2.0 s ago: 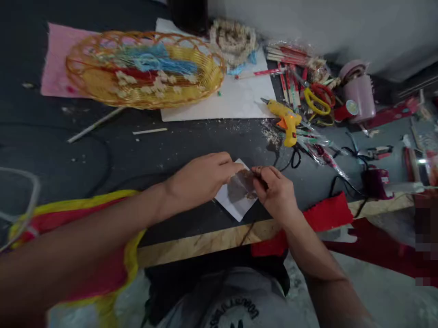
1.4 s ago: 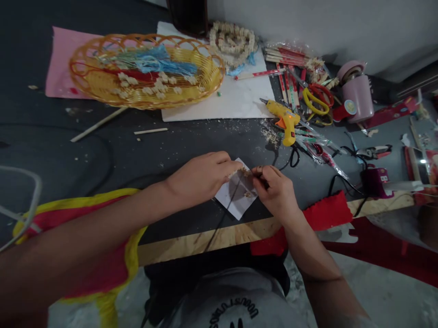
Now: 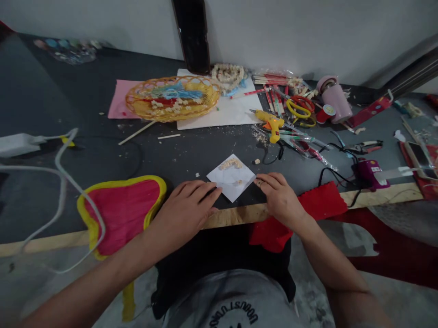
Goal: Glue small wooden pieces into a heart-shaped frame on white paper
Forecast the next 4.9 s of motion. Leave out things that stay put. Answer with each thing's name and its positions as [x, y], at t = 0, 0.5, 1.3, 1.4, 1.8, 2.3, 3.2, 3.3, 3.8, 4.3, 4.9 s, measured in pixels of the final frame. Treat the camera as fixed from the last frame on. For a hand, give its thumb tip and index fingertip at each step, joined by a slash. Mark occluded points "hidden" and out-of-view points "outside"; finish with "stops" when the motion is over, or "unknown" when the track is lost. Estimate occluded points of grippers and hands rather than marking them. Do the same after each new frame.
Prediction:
left hand: [212, 206]/[220, 193] [210, 199]/[217, 189] [203, 189]/[214, 184] [200, 188]/[213, 183] [188, 187]/[209, 177] [219, 172]/[232, 168] [224, 172]/[235, 168] [224, 172]/[234, 168] [223, 173]/[235, 170] [222, 172]/[235, 169] [191, 205]/[202, 184]
right hand: [267, 189]/[251, 184] [265, 202]/[247, 192] [259, 202]/[247, 199] [262, 194]/[253, 190] [265, 180]/[263, 183] [247, 176]/[241, 167] [242, 175]/[240, 172] [244, 175]/[242, 175] [245, 176]/[242, 174] [262, 174]/[258, 176] [278, 189]/[271, 189]

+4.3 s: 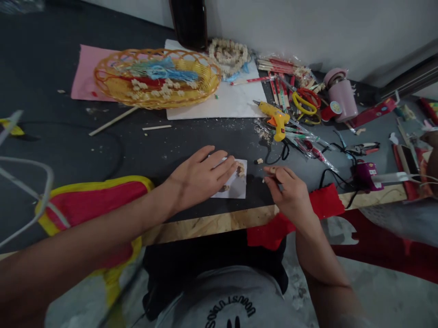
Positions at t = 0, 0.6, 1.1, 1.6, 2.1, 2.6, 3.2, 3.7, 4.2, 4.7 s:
small wooden piece: hidden hidden hidden hidden [193, 85] [211, 149] [221, 161] stops
left hand: [224, 173]/[237, 170] [187, 211]/[201, 187] [167, 127]/[172, 96] [174, 85]/[178, 83] [191, 93]/[191, 86] [217, 153]/[215, 144] [219, 161]/[222, 160] stops
right hand: [267, 177]/[263, 179] [282, 192]/[274, 191] [256, 159]/[250, 152] [262, 147]/[271, 164] [259, 149]/[269, 163] [243, 161]/[239, 164] [240, 168]/[236, 168] [239, 166]/[236, 165] [239, 167]/[237, 167] [253, 158]/[241, 161]

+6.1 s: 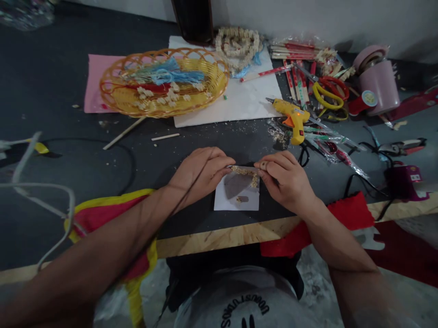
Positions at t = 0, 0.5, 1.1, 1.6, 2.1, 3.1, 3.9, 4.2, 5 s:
small white paper square with wooden frame pieces: [237, 190] [237, 190] [237, 190] [237, 190] [237, 190] [244, 197] stops
yellow hot glue gun: [293, 116] [293, 116] [293, 116] [293, 116] [293, 116] [293, 116] [293, 116] [292, 114] [310, 117]
left hand: [229, 168]/[233, 165] [230, 167]/[233, 168] [220, 161]/[228, 158] [208, 222]/[218, 201] [215, 241]/[218, 212] [233, 179]/[235, 170] [234, 180]/[235, 172] [234, 180]/[234, 173] [230, 169]/[232, 166]
right hand: [261, 171]/[254, 172] [261, 172]/[255, 173] [276, 163]/[265, 164] [269, 224]/[255, 219] [261, 224]/[251, 217] [271, 220]/[261, 218] [312, 143]/[315, 138] [290, 124]/[303, 119] [299, 148]/[302, 134]

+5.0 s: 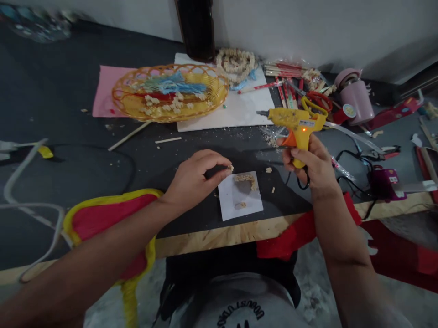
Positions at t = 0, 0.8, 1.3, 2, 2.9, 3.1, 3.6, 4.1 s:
yellow hot glue gun: [298, 124] [270, 150] [268, 151] [268, 151] [272, 116] [270, 120] stops
small wooden piece: [231, 169] [221, 155] [221, 156] [223, 158] [229, 174] [231, 177] stops
left hand: [229, 169]/[231, 166] [223, 157]/[220, 155] [223, 157]/[220, 155] [223, 160]/[222, 157] [224, 175]/[227, 175] [226, 178]/[230, 179] stops
right hand: [290, 150]/[292, 138] [275, 165]/[268, 167] [273, 166]/[268, 168] [273, 166]/[270, 167] [275, 113]/[279, 129] [282, 130]/[282, 128] [245, 184]/[243, 174] [244, 180]/[243, 175]

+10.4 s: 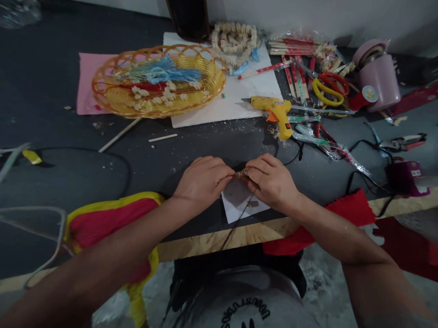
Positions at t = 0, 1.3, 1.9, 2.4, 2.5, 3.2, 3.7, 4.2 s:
left hand: [230, 175]/[232, 176] [231, 175]/[234, 174] [231, 176]/[234, 175] [227, 181]/[233, 172] [227, 182]/[233, 172] [227, 181]/[233, 176] [225, 184]/[232, 177] [214, 163]/[215, 164]
right hand: [244, 176]/[242, 175] [245, 175]/[243, 175] [247, 175]/[241, 176] [245, 175]/[243, 175] [246, 175]/[243, 176] [246, 178]/[242, 176] [261, 169]/[252, 170] [272, 157]/[262, 154]

